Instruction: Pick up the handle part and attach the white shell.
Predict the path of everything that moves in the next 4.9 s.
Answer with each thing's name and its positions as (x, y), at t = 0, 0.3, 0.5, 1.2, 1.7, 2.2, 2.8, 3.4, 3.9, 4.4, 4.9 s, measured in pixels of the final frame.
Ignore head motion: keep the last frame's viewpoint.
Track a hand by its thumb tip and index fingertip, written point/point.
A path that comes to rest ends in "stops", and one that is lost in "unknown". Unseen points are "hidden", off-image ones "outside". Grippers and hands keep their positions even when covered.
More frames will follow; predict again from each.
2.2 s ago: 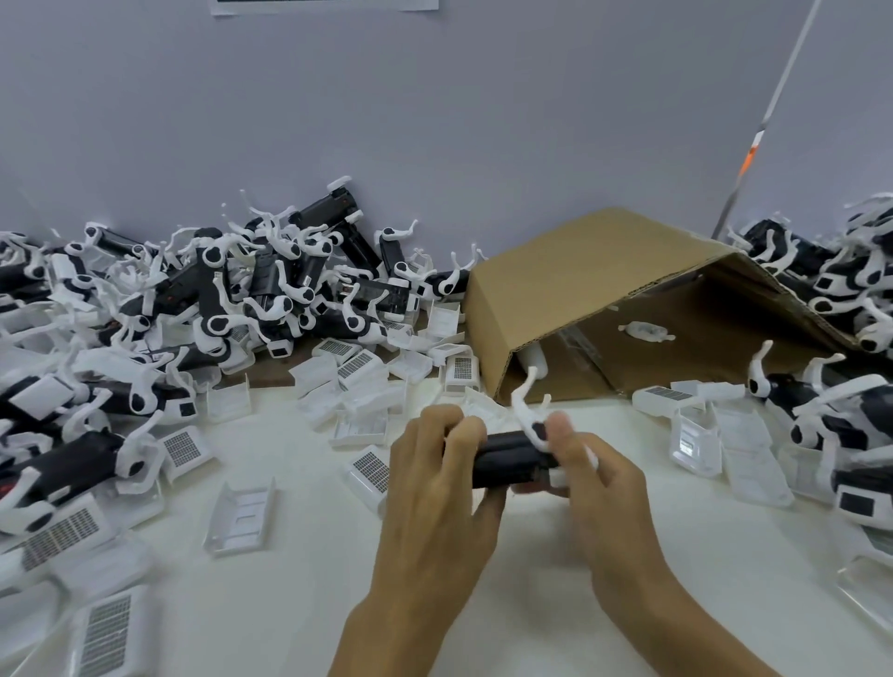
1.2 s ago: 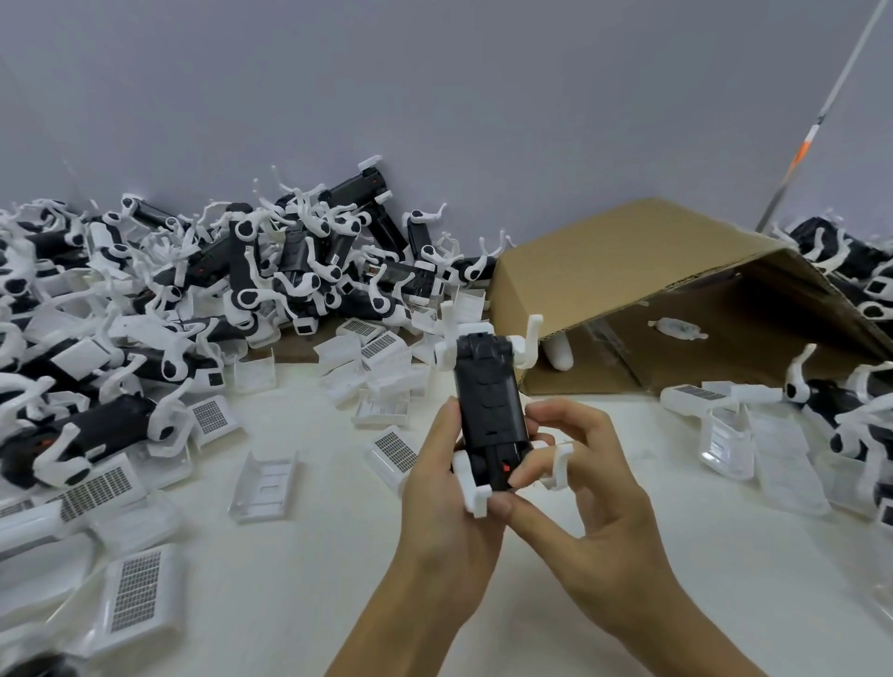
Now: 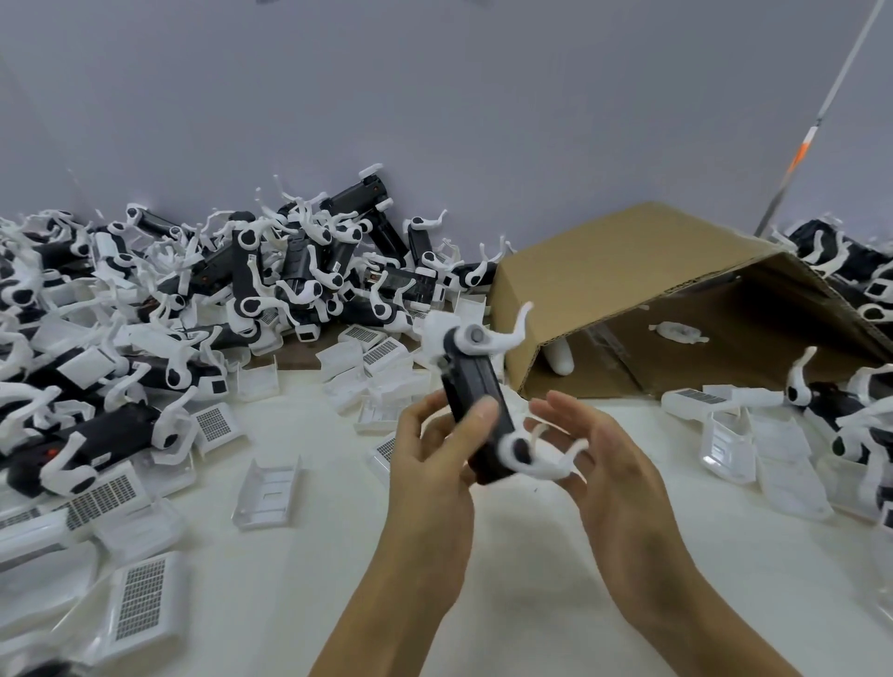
black robot dog body with white legs: (481, 402) (519, 434) (527, 426) (543, 413) (535, 418) (525, 419) (563, 447) (566, 455) (549, 440) (605, 373) hidden
white shell with grid pattern: (385, 455) (385, 455) (412, 444) (513, 405) (515, 425) (504, 425) (565, 463) (570, 465) (555, 451) (624, 392) hidden
left hand: (503, 403)/(477, 394) (493, 381)/(518, 425) (442, 392)/(457, 404) (532, 448)/(503, 378) (548, 456)/(519, 395) (530, 419)/(514, 383) (563, 445)/(545, 430) (550, 441)/(569, 439) (559, 430)/(546, 409) (509, 438)/(517, 439) (552, 458)/(556, 466)
right hand: (587, 430)/(541, 394) (535, 451)/(499, 439) (545, 445)/(515, 443) (545, 439)/(526, 406) (544, 448)/(523, 415) (534, 453)/(512, 412) (574, 430)/(538, 454) (579, 419)/(547, 447) (561, 425)/(535, 415) (623, 416)/(624, 386) (793, 237)/(810, 244)

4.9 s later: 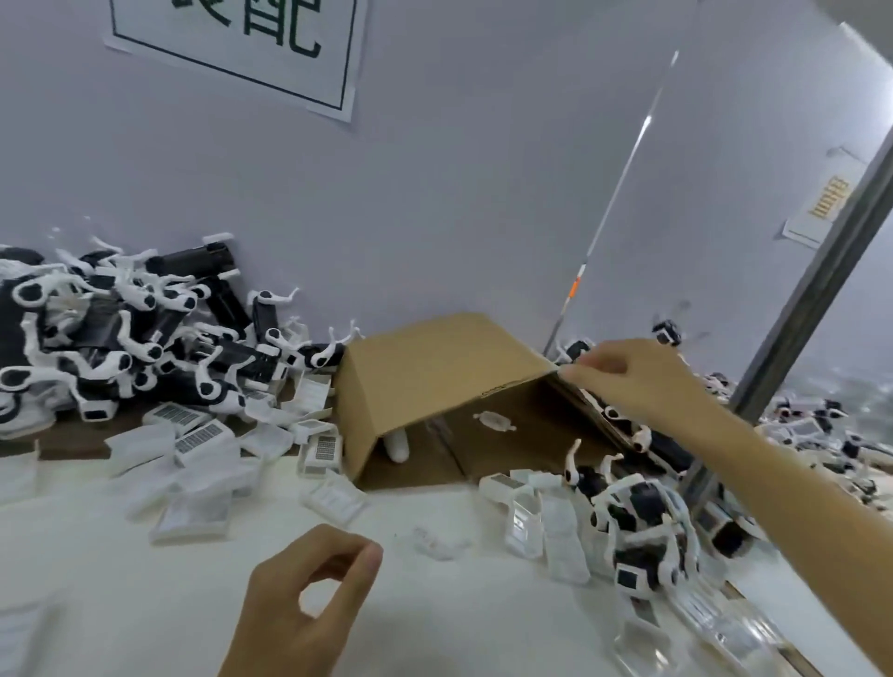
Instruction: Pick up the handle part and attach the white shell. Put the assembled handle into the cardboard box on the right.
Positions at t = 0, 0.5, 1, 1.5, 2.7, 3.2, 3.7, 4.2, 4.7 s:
black robot dog body with white legs: (22, 343) (22, 343) (51, 334) (366, 490) (289, 544) (307, 554) (224, 511) (247, 530) (246, 531)
left hand: (375, 559)/(378, 567) (215, 501)/(236, 512) (96, 360)/(98, 333) (313, 540)/(321, 561) (244, 568)/(278, 491) (306, 592)/(298, 481) (199, 496)/(267, 487) (218, 507)/(285, 501) (224, 512)/(283, 506)
right hand: (555, 368)/(566, 372) (296, 533)/(280, 564) (297, 522)/(283, 557) (331, 505)/(315, 510) (248, 612)/(305, 487) (280, 570)/(311, 524) (240, 611)/(290, 503) (227, 616)/(253, 575) (227, 620)/(258, 580)

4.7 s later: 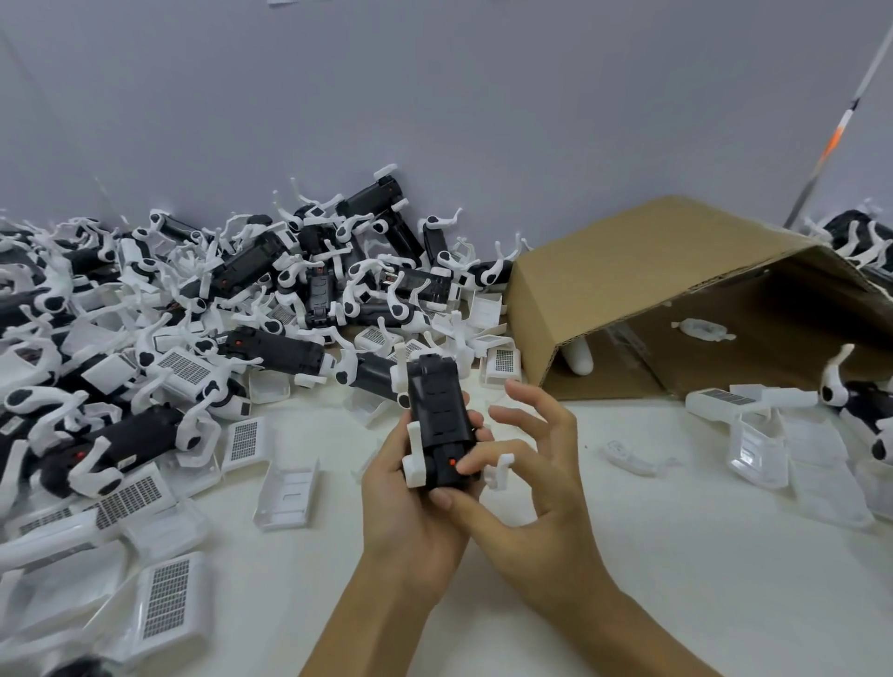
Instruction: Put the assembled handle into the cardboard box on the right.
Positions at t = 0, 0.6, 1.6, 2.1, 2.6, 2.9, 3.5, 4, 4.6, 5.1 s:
black robot dog body with white legs: (442, 422) (442, 421) (536, 410) (518, 414) (499, 409) (502, 409) (478, 405) (493, 440) (496, 440) (484, 423)
white shell with grid pattern: hidden hidden (458, 436) (469, 411) (451, 417) (473, 407) (464, 415) (493, 450) (499, 450) (489, 430)
left hand: (423, 408)/(473, 407) (417, 406)/(474, 407) (434, 466)/(448, 410) (445, 409)/(451, 381) (468, 432)/(449, 383) (468, 430)/(482, 400) (487, 424)/(447, 359) (536, 476)/(496, 411) (496, 431)/(504, 401) (486, 410)/(484, 395)
right hand: (438, 497)/(459, 467) (437, 499)/(454, 464) (490, 433)/(533, 407) (530, 410)/(510, 420) (497, 432)/(495, 408) (493, 434)/(495, 402) (484, 459)/(485, 391) (518, 429)/(482, 422) (516, 420)/(492, 410) (487, 440)/(477, 393)

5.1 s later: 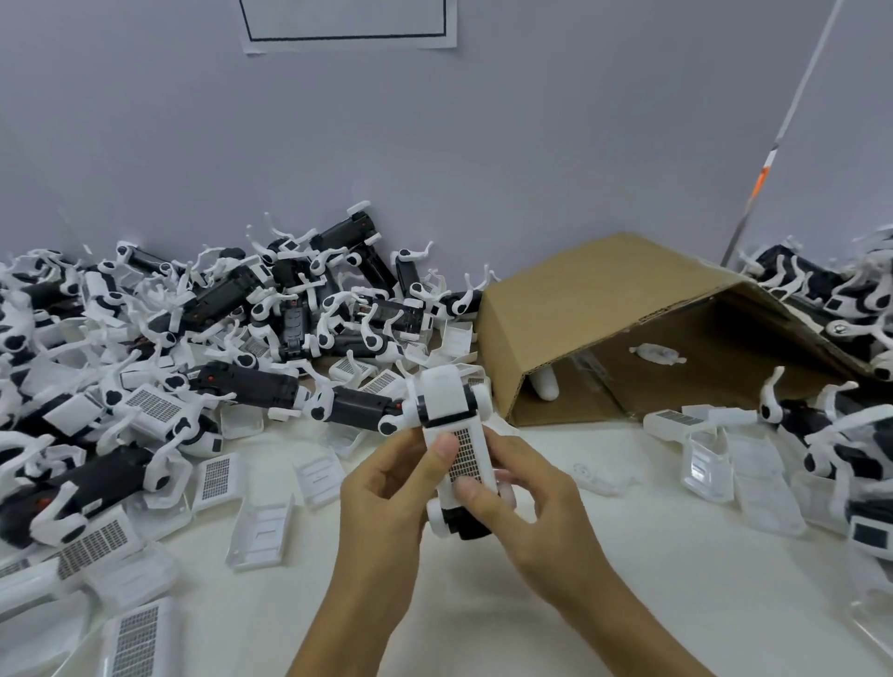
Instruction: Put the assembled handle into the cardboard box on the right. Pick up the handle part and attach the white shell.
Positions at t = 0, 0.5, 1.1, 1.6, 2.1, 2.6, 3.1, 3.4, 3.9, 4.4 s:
black robot dog body with white legs: (455, 452) (670, 348) hidden hidden hidden hidden hidden hidden hidden hidden
white shell with grid pattern: (459, 459) (686, 376) hidden hidden hidden hidden hidden hidden hidden hidden
black robot dog body with white legs: (357, 409) (357, 409) (357, 409) (367, 405) (461, 432) (436, 427) (448, 434) (436, 434) (455, 467) (466, 463)
left hand: (456, 441)/(455, 424) (496, 474)/(498, 445) (452, 448)/(463, 451) (391, 465)/(400, 407) (441, 442)/(461, 499) (432, 434)/(439, 421) (456, 445)/(450, 419) (453, 476)/(439, 420) (460, 519)/(465, 446) (463, 511)/(438, 436)
right hand: (458, 469)/(448, 423) (692, 385)/(716, 370) (479, 469)/(473, 481) (435, 483)/(429, 499) (492, 421)/(445, 441) (437, 481)/(447, 412) (409, 496)/(432, 445) (406, 527)/(442, 413) (422, 503)/(453, 431) (482, 424)/(485, 439)

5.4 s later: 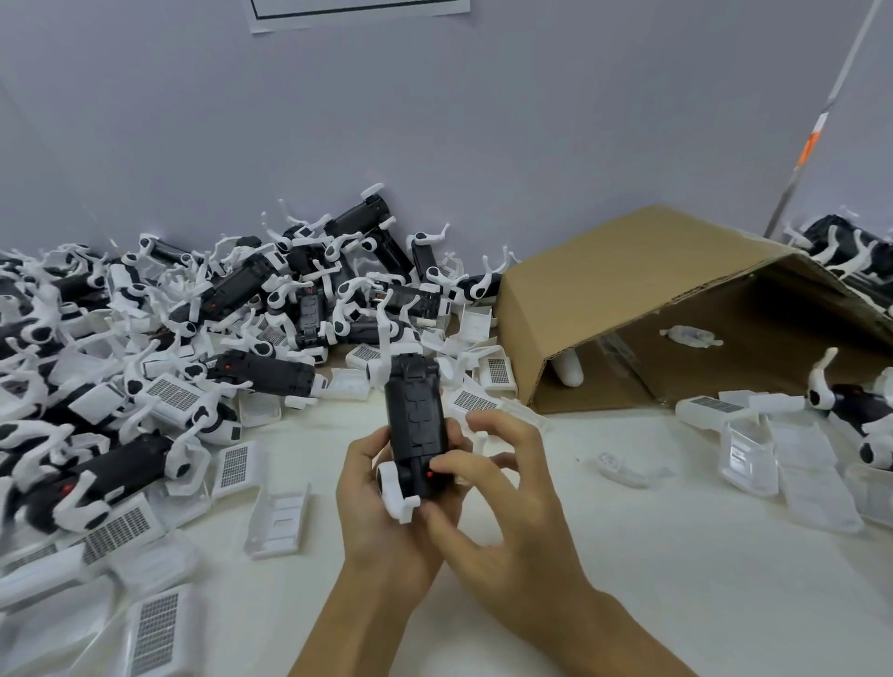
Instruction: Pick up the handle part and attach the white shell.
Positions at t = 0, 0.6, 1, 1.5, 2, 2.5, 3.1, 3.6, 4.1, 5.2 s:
black robot dog body with white legs: (417, 423) (417, 421) (415, 423) (414, 418) (409, 405) (474, 448) (487, 424) (468, 428) (472, 427) (479, 438)
white shell with grid pattern: (278, 522) (278, 522) (278, 522) (278, 522) (278, 522) (278, 522) (407, 429) (435, 444) (427, 429) (478, 449)
left hand: (404, 423)/(452, 418) (404, 423)/(454, 415) (401, 423)/(455, 421) (397, 416)/(448, 403) (397, 410)/(436, 412) (439, 394)/(462, 417) (395, 395)/(396, 389) (412, 408)/(420, 384) (453, 417)/(424, 385) (483, 442)/(481, 422)
right hand: (430, 498)/(434, 462) (431, 493)/(431, 472) (431, 495)/(428, 466) (441, 487)/(440, 445) (453, 480)/(436, 469) (474, 430)/(458, 424) (502, 429)/(496, 396) (478, 448)/(487, 398) (480, 446)/(488, 398) (506, 422)/(476, 409)

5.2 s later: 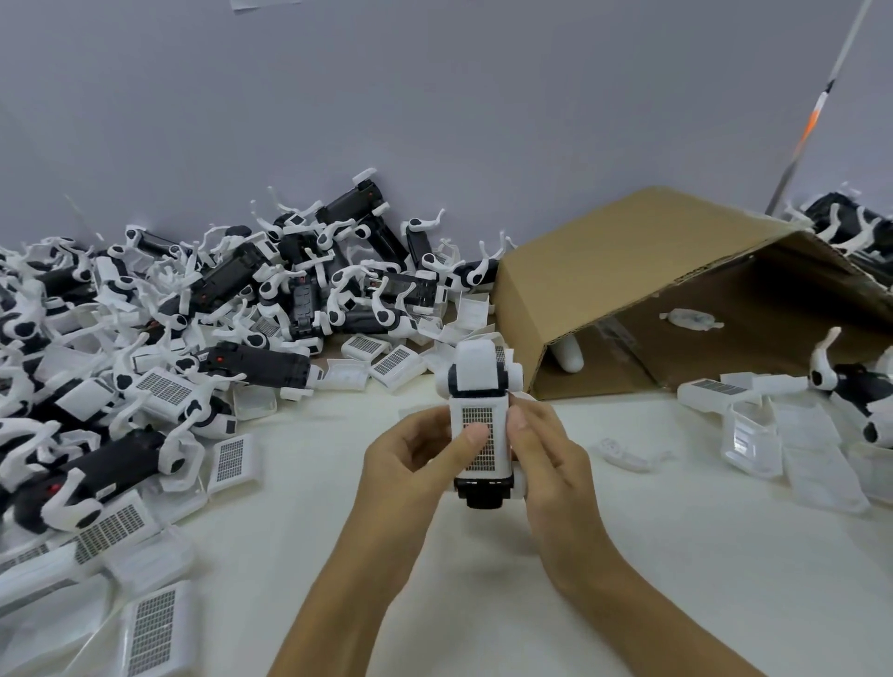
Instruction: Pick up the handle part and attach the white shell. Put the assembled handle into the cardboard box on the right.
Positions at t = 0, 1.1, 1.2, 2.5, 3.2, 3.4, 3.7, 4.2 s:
black robot dog body with white legs: (480, 426) (496, 441) (544, 429) hidden hidden hidden hidden hidden
white shell with grid pattern: (480, 437) (457, 473) (527, 467) hidden hidden hidden hidden hidden
black robot dog body with white legs: (261, 364) (261, 364) (261, 364) (511, 491) (480, 414) (489, 420) (485, 429) (511, 454)
left hand: (484, 429)/(481, 409) (330, 401)/(298, 366) (349, 418)/(311, 365) (465, 402)/(427, 397) (465, 394)/(510, 392) (467, 395)/(516, 397) (517, 434)/(522, 415) (478, 473)/(502, 401)
right hand: (507, 409)/(476, 397) (484, 477)/(518, 442) (529, 479)/(547, 476) (516, 450)/(504, 395) (475, 512)/(510, 406) (479, 509)/(513, 456) (470, 514)/(514, 444) (479, 535)/(518, 410)

